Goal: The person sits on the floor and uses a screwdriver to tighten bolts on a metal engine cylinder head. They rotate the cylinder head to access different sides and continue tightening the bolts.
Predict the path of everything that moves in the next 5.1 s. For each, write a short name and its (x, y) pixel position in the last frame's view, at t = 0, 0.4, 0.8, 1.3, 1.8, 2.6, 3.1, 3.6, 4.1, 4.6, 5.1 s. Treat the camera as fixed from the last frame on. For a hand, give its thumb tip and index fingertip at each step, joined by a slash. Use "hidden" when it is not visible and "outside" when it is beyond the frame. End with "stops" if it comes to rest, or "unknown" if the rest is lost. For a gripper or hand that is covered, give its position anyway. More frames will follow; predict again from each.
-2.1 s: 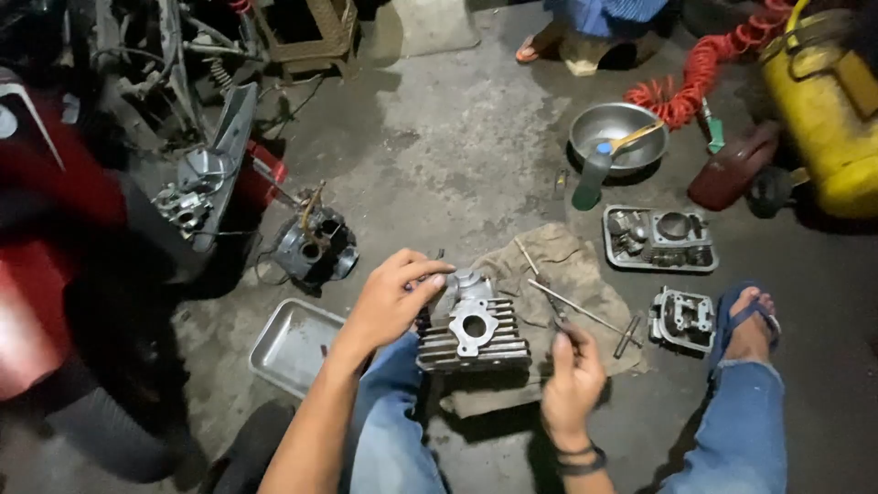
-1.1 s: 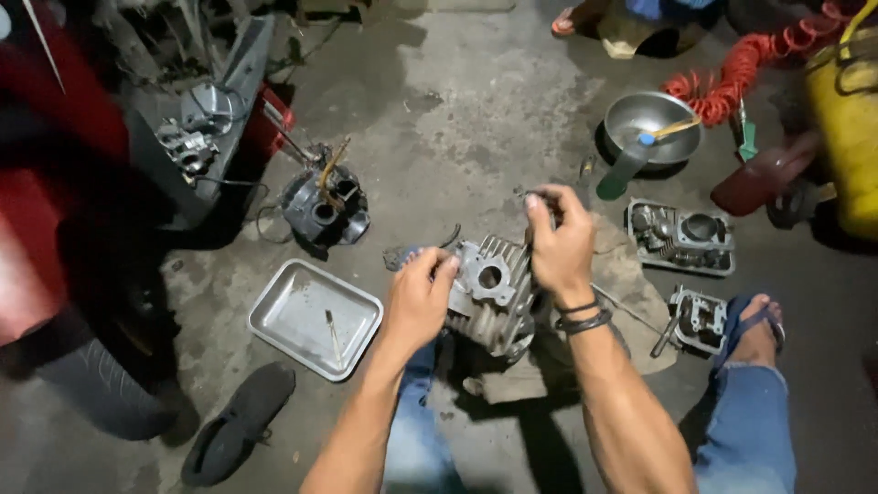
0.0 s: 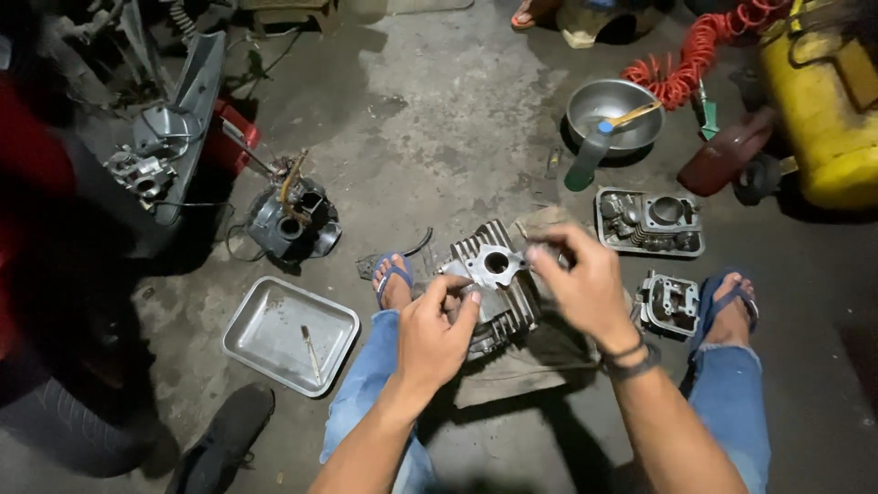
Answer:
small metal screwdriver tool: (535, 247) (529, 289) (520, 284) (519, 280) (522, 292) (550, 266) (560, 271) (561, 269) (544, 303) (531, 283) (538, 297)
left hand: (474, 298)/(469, 287) (486, 281)/(480, 260) (487, 272)/(482, 255) (487, 271)/(480, 255) (487, 269)/(479, 253) (489, 270)/(482, 256) (487, 271)/(482, 256) (486, 271)/(481, 258) (488, 275)/(481, 255) stops
right hand: (530, 254)/(535, 236) (532, 297)/(533, 287) (514, 292)/(516, 286) (522, 290)/(522, 285) (521, 304)/(528, 302) (551, 276)/(558, 272) (552, 274)/(557, 267) (557, 277)/(561, 269) (543, 313)/(543, 304) (526, 292)/(541, 288) (538, 309)/(545, 306)

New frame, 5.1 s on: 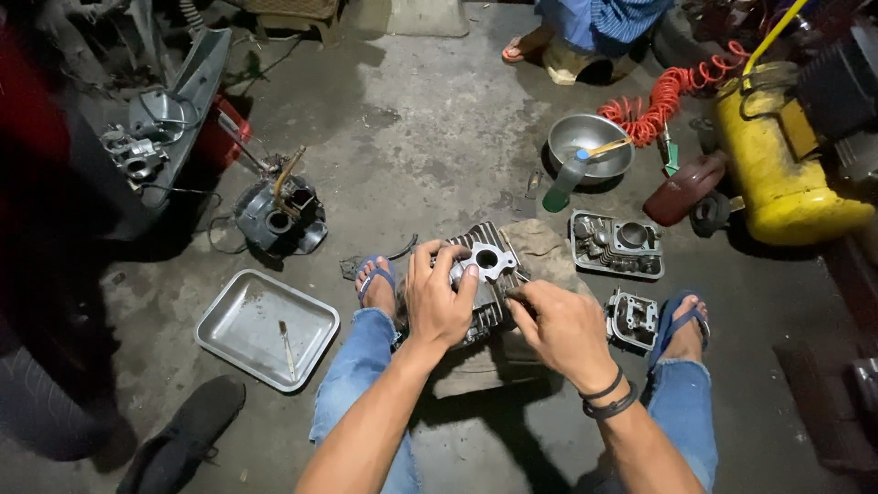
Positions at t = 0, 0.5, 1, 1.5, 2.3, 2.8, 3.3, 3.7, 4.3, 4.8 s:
small metal screwdriver tool: (514, 294) (534, 320) (556, 324) (523, 289) (511, 289) (519, 302) (538, 299) (505, 291) (516, 302) (518, 311)
left hand: (476, 270)/(468, 254) (467, 270)/(463, 252) (430, 258)/(441, 247) (438, 254)/(448, 248) (490, 273)/(471, 259) (489, 274)/(475, 257) (476, 270)/(467, 256) stops
right hand: (515, 304)/(520, 302) (545, 336)/(546, 323) (562, 331)/(568, 331) (521, 294)/(527, 292) (506, 293)/(523, 302) (518, 312)/(534, 319) (533, 306)/(544, 309) (500, 293)/(511, 304) (512, 310)/(527, 318) (517, 320)/(525, 313)

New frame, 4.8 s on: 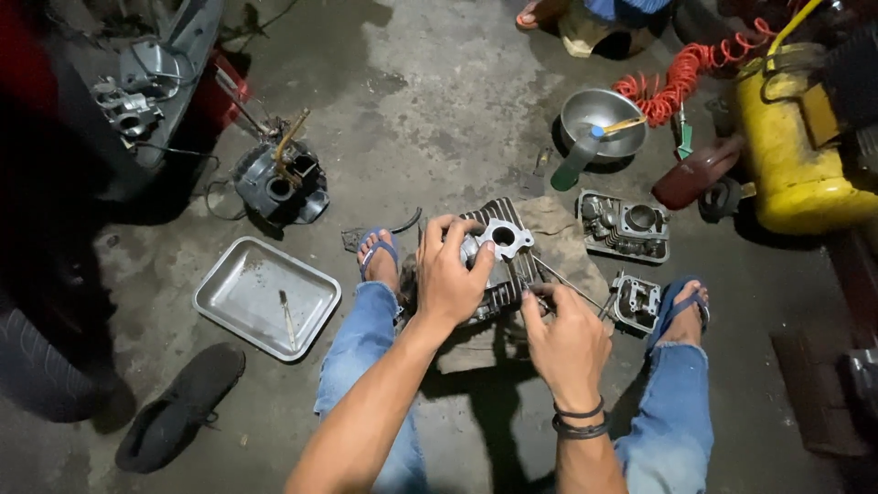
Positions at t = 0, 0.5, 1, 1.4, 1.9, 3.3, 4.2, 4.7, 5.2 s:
small metal screwdriver tool: (532, 288) (534, 292) (534, 283) (533, 288) (530, 296) (529, 302) (542, 319) (540, 315) (528, 310)
left hand: (488, 248)/(478, 229) (489, 249)/(479, 229) (493, 246)/(481, 228) (493, 246)/(481, 229) (489, 250)/(479, 229) (517, 285)/(516, 248) (509, 284)/(513, 256) (519, 278)/(517, 240) (517, 273)/(514, 238)
right hand: (531, 297)/(539, 290) (529, 301)/(540, 287) (531, 290)/(531, 283) (529, 294)/(534, 292) (530, 306)/(535, 297) (521, 306)/(525, 302) (527, 310)/(531, 306) (531, 319)/(546, 308) (527, 318)/(532, 309)

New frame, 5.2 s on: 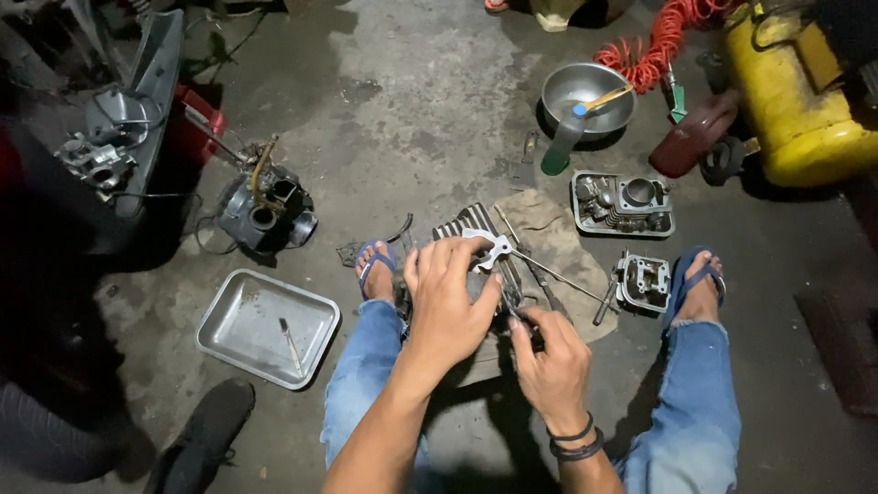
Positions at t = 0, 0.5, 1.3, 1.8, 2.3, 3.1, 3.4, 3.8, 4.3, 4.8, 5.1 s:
small metal screwdriver tool: (517, 316) (531, 306) (520, 308) (521, 312) (532, 325) (536, 335) (530, 329) (526, 325) (521, 325) (522, 313) (521, 305)
left hand: (496, 282)/(488, 244) (488, 278)/(471, 251) (492, 299)/(485, 264) (501, 292)/(483, 260) (507, 292)/(492, 240) (498, 291)/(491, 240) (500, 284)/(482, 232) (478, 275)/(473, 233) stops
right hand: (517, 324)/(521, 314) (536, 313)/(530, 310) (517, 311)/(519, 324) (514, 316)/(518, 316) (519, 321)/(524, 317) (523, 326)/(533, 314) (519, 323)/(523, 315) (516, 317)/(524, 311) (511, 313)/(518, 311) (509, 303)/(515, 300) (515, 306)/(515, 303)

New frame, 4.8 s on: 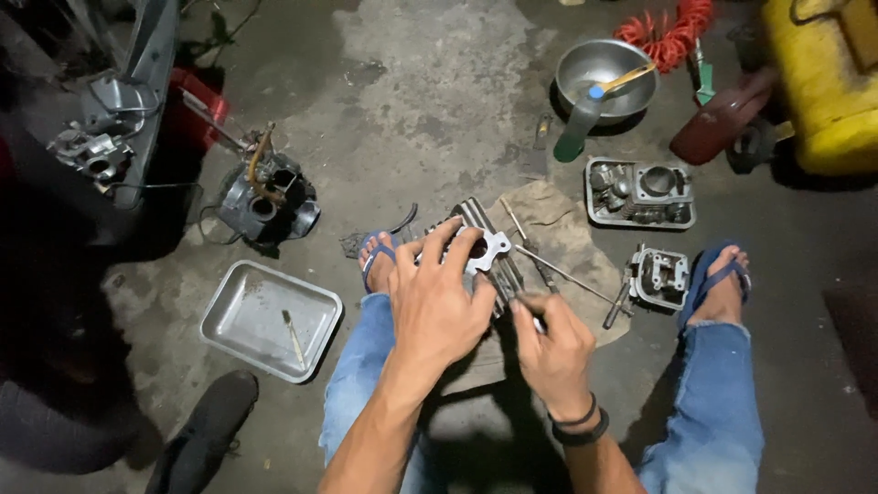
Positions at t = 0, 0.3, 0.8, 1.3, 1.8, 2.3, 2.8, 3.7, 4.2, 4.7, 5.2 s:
right hand: (518, 308)/(524, 304) (524, 309)/(524, 305) (519, 308)/(526, 302) (518, 313)/(524, 306) (522, 323)/(526, 315) (517, 305)/(519, 299) (523, 327)/(525, 321) (519, 314)/(523, 307) (517, 320)/(524, 325) (519, 322)/(523, 323) (516, 312)/(519, 308)

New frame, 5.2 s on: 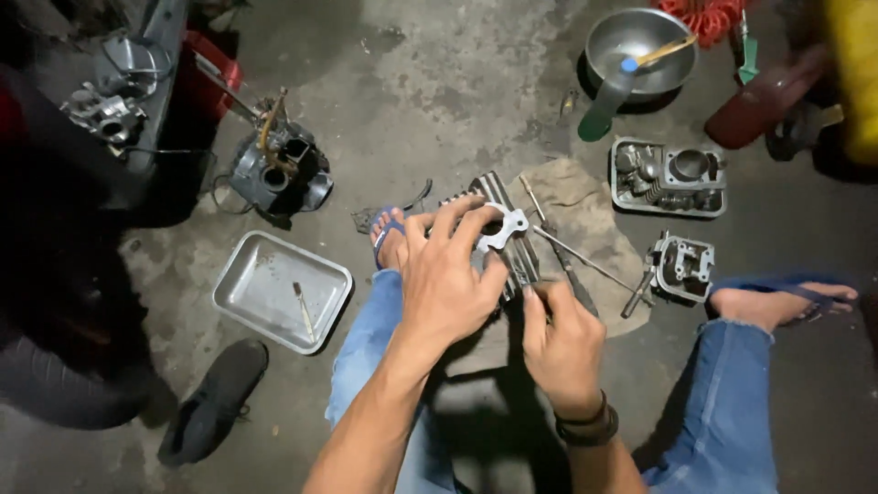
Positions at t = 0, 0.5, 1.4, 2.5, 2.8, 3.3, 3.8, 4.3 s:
small metal screwdriver tool: (535, 295) (543, 314) (542, 309) (546, 333) (546, 336) (549, 326) (547, 309) (548, 315)
left hand: (496, 261)/(497, 215) (493, 263)/(491, 221) (497, 264)/(492, 242) stops
right hand: (531, 296)/(534, 292) (540, 317)/(546, 314) (532, 306)/(536, 305) (534, 322)/(541, 318) (534, 323)/(538, 318) (536, 313)/(541, 308) (538, 302)/(544, 301) (536, 309)/(542, 297)

